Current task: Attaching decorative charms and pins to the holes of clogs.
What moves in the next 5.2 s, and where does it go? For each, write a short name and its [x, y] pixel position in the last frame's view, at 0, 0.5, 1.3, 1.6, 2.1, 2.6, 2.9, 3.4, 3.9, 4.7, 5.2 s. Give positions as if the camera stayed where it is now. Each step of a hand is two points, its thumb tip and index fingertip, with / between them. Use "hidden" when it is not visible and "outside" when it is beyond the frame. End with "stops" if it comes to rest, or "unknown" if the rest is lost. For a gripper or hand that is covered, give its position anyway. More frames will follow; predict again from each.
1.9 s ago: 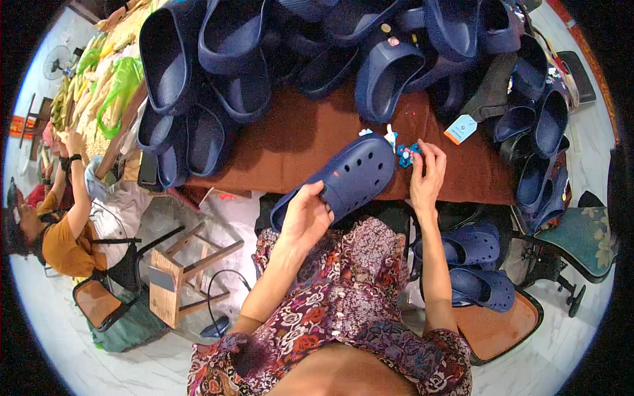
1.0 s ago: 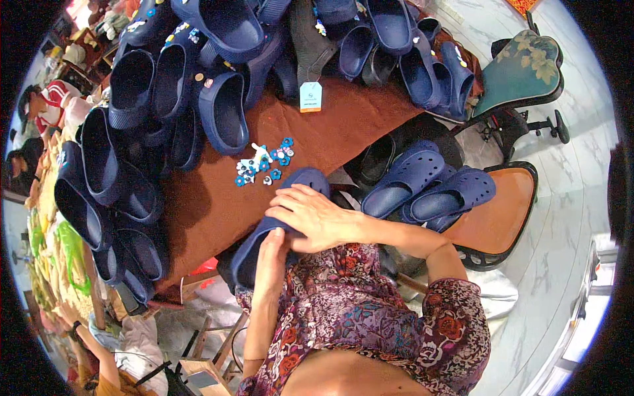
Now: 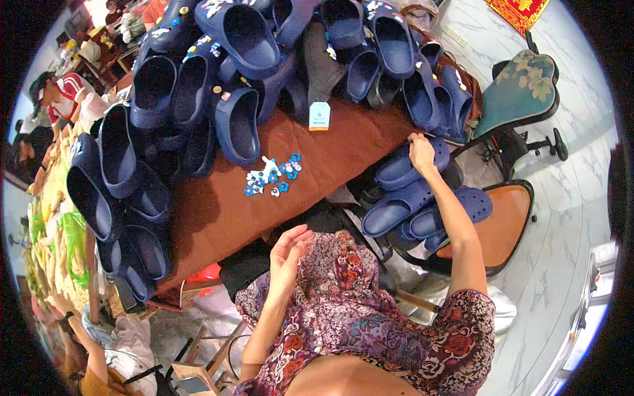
navy clog: [239, 37] [239, 37] [239, 37] [239, 37] [239, 37] [253, 57] [258, 99] [228, 217] [231, 229] [221, 225] [222, 222]
white cartoon dog charm: hidden hidden hidden hidden hidden [278, 33] [290, 74] [242, 191] [239, 207] stops
white cartoon dog charm: [211, 6] [211, 6] [211, 6] [211, 6] [211, 6] [226, 33] [230, 78] [198, 217] stops
white cartoon dog charm: hidden hidden hidden hidden hidden [242, 14] [251, 47] [207, 178] [217, 187] stops
left hand: [301, 242]/[304, 226] [304, 241]/[305, 228] [301, 240]/[301, 227] [279, 235]/[277, 222] [256, 232]/[255, 220] [257, 234]/[257, 222] [255, 233]/[253, 221] [216, 254]/[208, 238] [229, 249]/[215, 235] [260, 240]/[249, 229] [246, 224]/[244, 220]
right hand: [412, 144]/[410, 139] [410, 151]/[415, 141] [407, 149]/[416, 139] [385, 135]/[387, 128] [291, 74]/[291, 78] [291, 110]/[291, 104] [307, 166]/[303, 145] [303, 255]/[294, 235] [292, 282]/[288, 259] [246, 212]/[253, 195] [248, 212]/[242, 199]

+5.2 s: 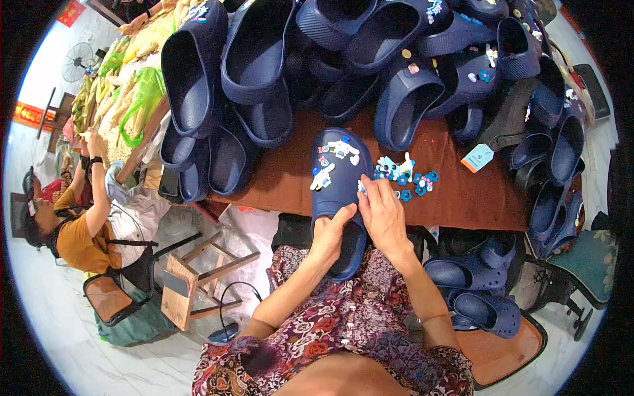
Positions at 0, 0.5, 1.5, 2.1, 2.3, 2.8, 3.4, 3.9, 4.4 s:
navy clog: [340, 200] [340, 193] [327, 193] [317, 203] [319, 206] [319, 203] [310, 195] [326, 207] [338, 206]
white cartoon dog charm: [363, 187] [399, 176] [413, 163] [413, 163] [413, 163] [413, 163] [413, 163] hidden hidden
white cartoon dog charm: [322, 177] [320, 176] [329, 185] [340, 196] [347, 199] [355, 196] [398, 178] [412, 164] [412, 164]
white cartoon dog charm: [343, 149] [343, 152] [355, 159] [358, 171] [362, 174] [360, 170] [357, 165] [368, 185] [365, 183]
pink bow lollipop charm: [323, 161] [322, 164] [336, 171] [347, 183] [354, 185] [350, 180] [345, 175] [345, 185] [341, 186]
pink bow lollipop charm: [323, 149] [322, 152] [337, 157] [352, 170] [358, 172] [355, 167] [350, 161] [352, 174] [348, 174]
left hand: [351, 205]/[348, 195] [352, 209]/[344, 194] [338, 211]/[344, 200] [346, 230]/[344, 217] [355, 232]/[350, 218] [357, 228]/[354, 213] [341, 217]/[330, 200] [323, 216]/[334, 204] [327, 219]/[337, 203]
right hand: [360, 195]/[365, 179] [411, 179]/[404, 171] [352, 195]/[356, 186] [335, 220]/[356, 198] [336, 222]/[361, 200] [338, 214]/[362, 193] [395, 181]/[398, 165] [415, 176]/[425, 167] [363, 200]/[384, 203]

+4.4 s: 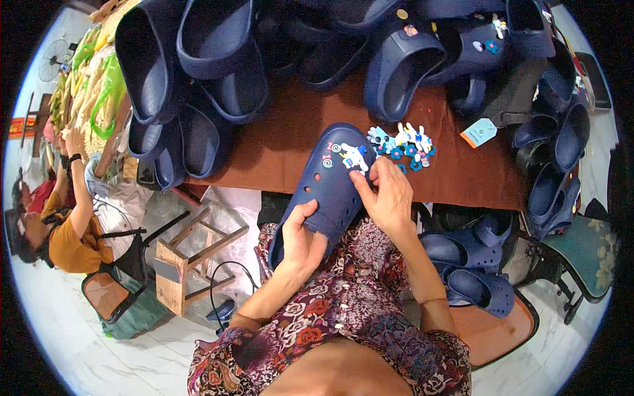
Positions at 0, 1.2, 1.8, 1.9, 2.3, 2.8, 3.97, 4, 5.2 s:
white cartoon dog charm: [354, 157] [357, 159] [369, 168] [372, 169] [374, 178] [406, 143] hidden hidden hidden
pink bow lollipop charm: [327, 161] [329, 164] [345, 174] [346, 174] [341, 166] [344, 168] [356, 178] [358, 181] hidden
pink bow lollipop charm: [334, 148] [336, 150] [352, 159] [353, 160] [348, 152] [354, 155] [354, 151] [353, 153] [354, 142]
left hand: [313, 200]/[323, 180] [312, 202]/[321, 187] [329, 215]/[331, 196] [330, 215]/[331, 196] [325, 206]/[333, 191] [327, 206]/[332, 194] [326, 198]/[335, 187] [324, 198]/[334, 186] [321, 200]/[332, 185]
right hand: [352, 176]/[375, 178] [402, 150]/[411, 131] [353, 174]/[379, 163] [354, 172]/[380, 167] [359, 174]/[380, 177] [401, 155]/[410, 144] [355, 182]/[361, 179] [359, 181]/[366, 178] [348, 161]/[353, 153]

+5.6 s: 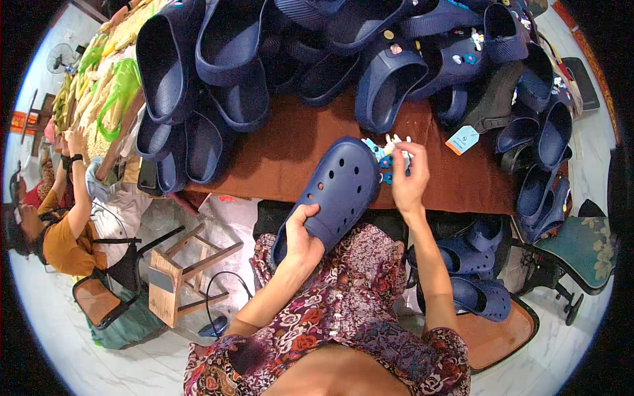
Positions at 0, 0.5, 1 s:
navy clog: [329, 201] [332, 198] [331, 187]
left hand: [313, 204]/[324, 193] [302, 205]/[315, 195] [287, 193]/[311, 185]
right hand: [396, 152]/[398, 148] [413, 173]/[414, 166] [350, 240]/[374, 205]

